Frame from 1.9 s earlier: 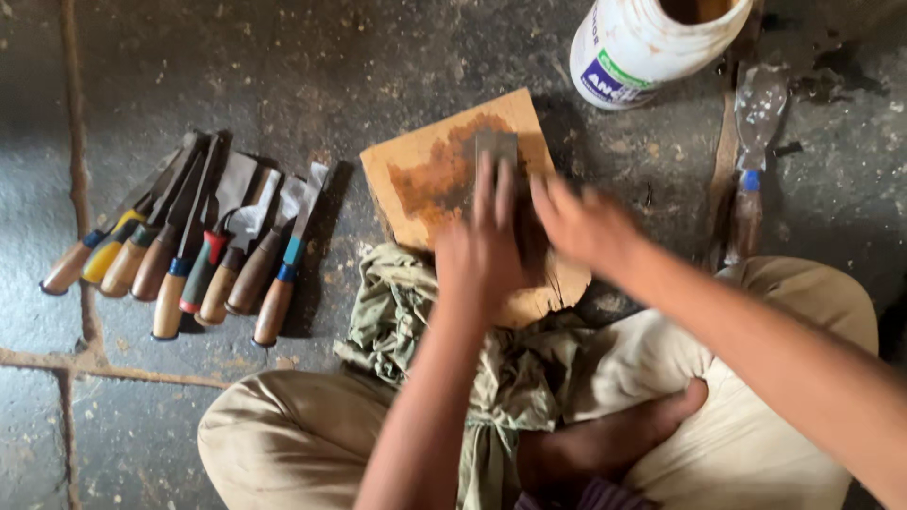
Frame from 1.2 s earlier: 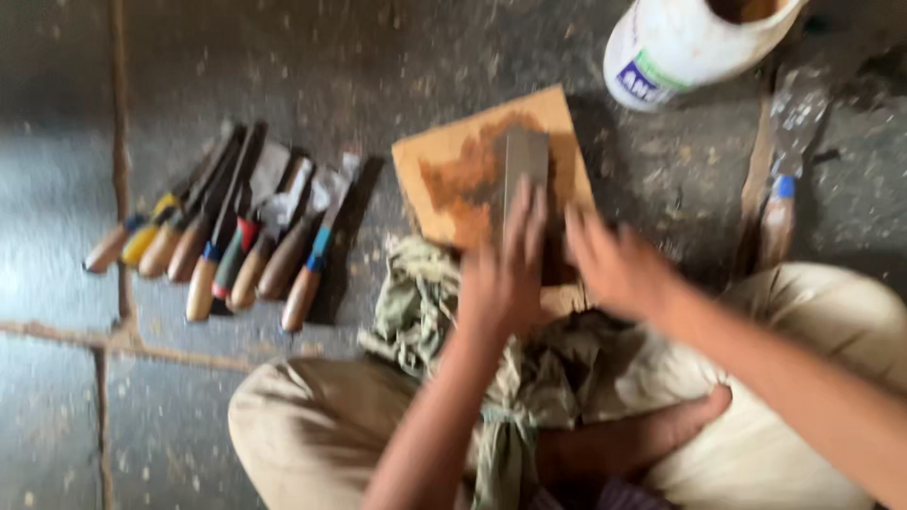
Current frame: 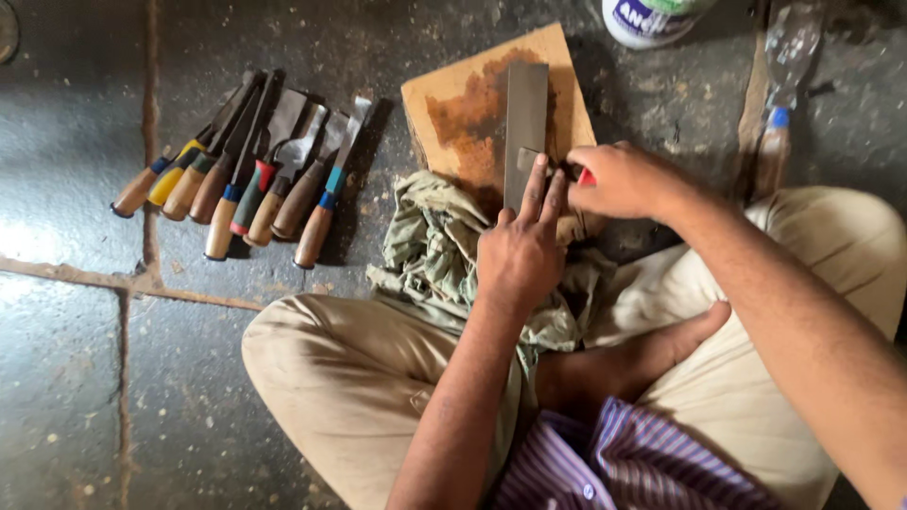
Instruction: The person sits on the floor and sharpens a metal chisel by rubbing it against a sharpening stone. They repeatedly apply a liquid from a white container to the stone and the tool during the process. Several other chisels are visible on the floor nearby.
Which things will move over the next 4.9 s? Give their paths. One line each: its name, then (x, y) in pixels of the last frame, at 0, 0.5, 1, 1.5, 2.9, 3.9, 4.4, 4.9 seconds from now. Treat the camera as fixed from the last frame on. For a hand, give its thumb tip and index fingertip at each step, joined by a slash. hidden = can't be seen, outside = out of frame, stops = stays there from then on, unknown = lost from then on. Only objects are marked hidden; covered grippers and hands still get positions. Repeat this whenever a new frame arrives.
grey rectangular sharpening stone: (524, 137) (524, 137) (524, 137) (524, 137) outside outside outside outside
chisel with red and grey handle: (585, 176) (605, 186) (599, 115) (620, 184) (715, 188) (696, 187) (693, 175) (687, 175)
white plastic jar: (652, 17) (652, 17) (652, 17) (652, 17) (652, 17) (652, 17) outside outside
crumpled pale green cloth: (461, 269) (461, 269) (461, 269) (482, 278) (533, 298) stops
left hand: (551, 245)/(556, 169) (569, 277)/(550, 178) (553, 209)/(525, 128) (510, 341)/(493, 311) (606, 67)/(588, 61) outside outside outside
right hand: (574, 192)/(579, 177) (578, 191)/(585, 178) (571, 164)/(578, 161) (608, 198)/(622, 193) (705, 156)/(691, 170) (684, 159)/(675, 175) (677, 153)/(671, 165) (670, 157)/(665, 171)

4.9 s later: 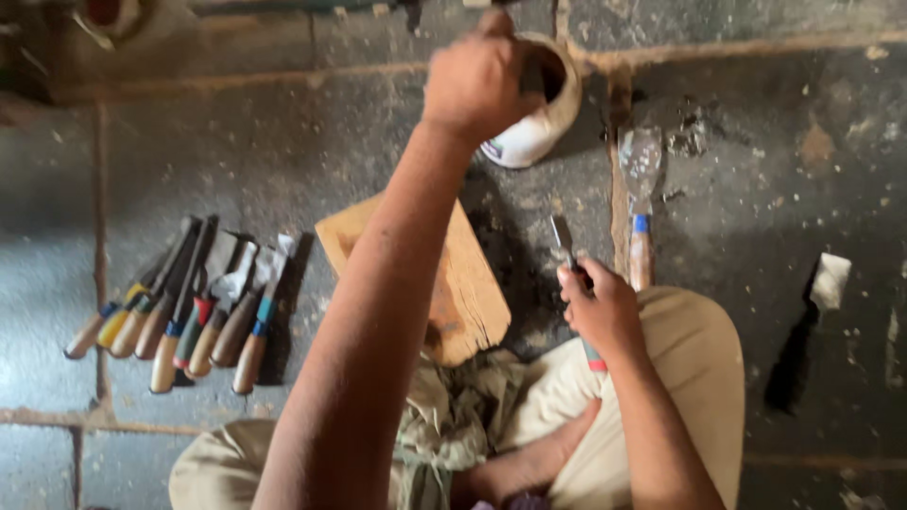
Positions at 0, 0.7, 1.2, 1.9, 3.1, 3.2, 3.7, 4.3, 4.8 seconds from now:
grey rectangular sharpening stone: (530, 74) (535, 90) (526, 66) (362, 349) (489, 154) (518, 110) (544, 86) (539, 70) (556, 92)
white plastic jar: (533, 111) (548, 123) stops
left hand: (534, 102)/(524, 62) (538, 113)/(529, 54) (530, 36)/(510, 7) (339, 387)/(306, 321) (464, 245)/(426, 239) (484, 178)/(444, 170) (547, 59)/(510, 41) (551, 78)/(512, 61) (544, 66)/(537, 39)

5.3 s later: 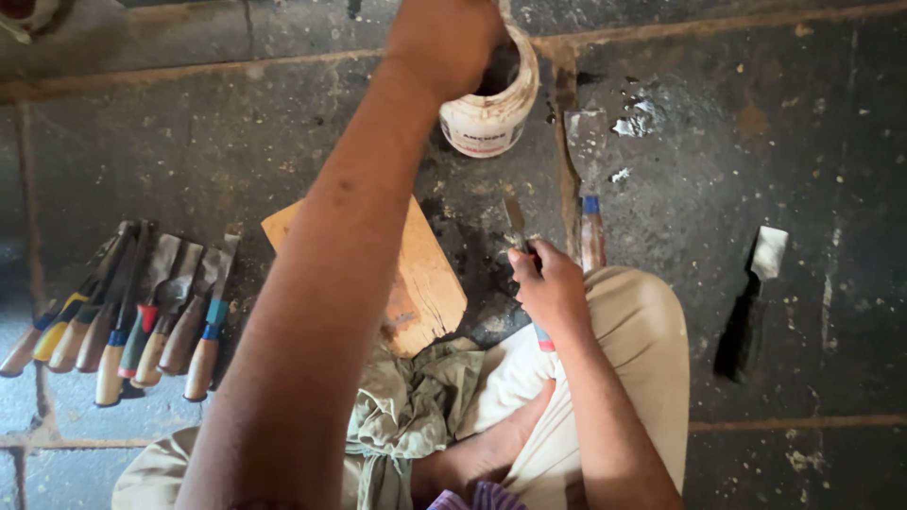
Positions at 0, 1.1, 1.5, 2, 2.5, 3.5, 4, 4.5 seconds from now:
grey rectangular sharpening stone: (499, 64) (457, 151) (415, 302) (383, 293) (389, 277) stops
chisel with red and grey handle: (530, 269) (543, 276) (546, 285) (546, 292) (529, 276) (522, 257) hidden hidden
crumpled pale green cloth: (408, 399) (408, 399) (408, 399) (408, 399) (377, 396) (334, 381) (370, 380) (372, 374)
left hand: (489, 47)/(491, 37) (439, 220)/(450, 234) (411, 349)/(425, 354) (405, 344)/(422, 371) (403, 393)/(388, 398) (388, 386)/(376, 353) (406, 361)/(336, 329) (405, 361)/(339, 331)
right hand: (515, 254)/(521, 269) (527, 253)/(524, 259) (529, 262)/(528, 270) (525, 274)/(531, 282) (505, 277)/(520, 274) (498, 261)/(513, 238) unknown

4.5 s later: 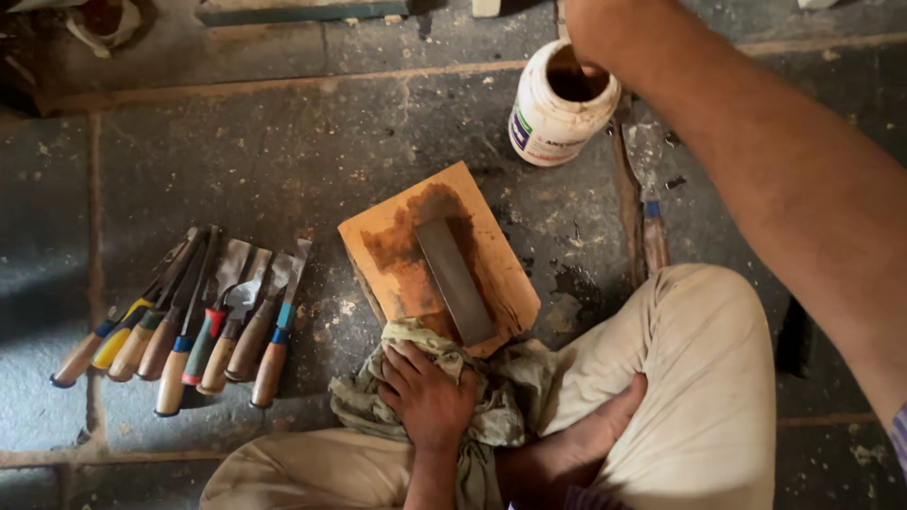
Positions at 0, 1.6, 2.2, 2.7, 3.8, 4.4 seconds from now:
chisel with red and grey handle: hidden hidden (646, 124) (629, 126) (502, 410) (478, 509)
crumpled pale green cloth: (439, 382) (437, 391) (443, 395) (434, 392) (421, 428) (450, 425)
left hand: (464, 369)/(398, 341) (464, 372)/(395, 344) (464, 390)/(405, 348) (466, 402)/(417, 361) (467, 474)/(413, 467) (444, 419)/(413, 407)

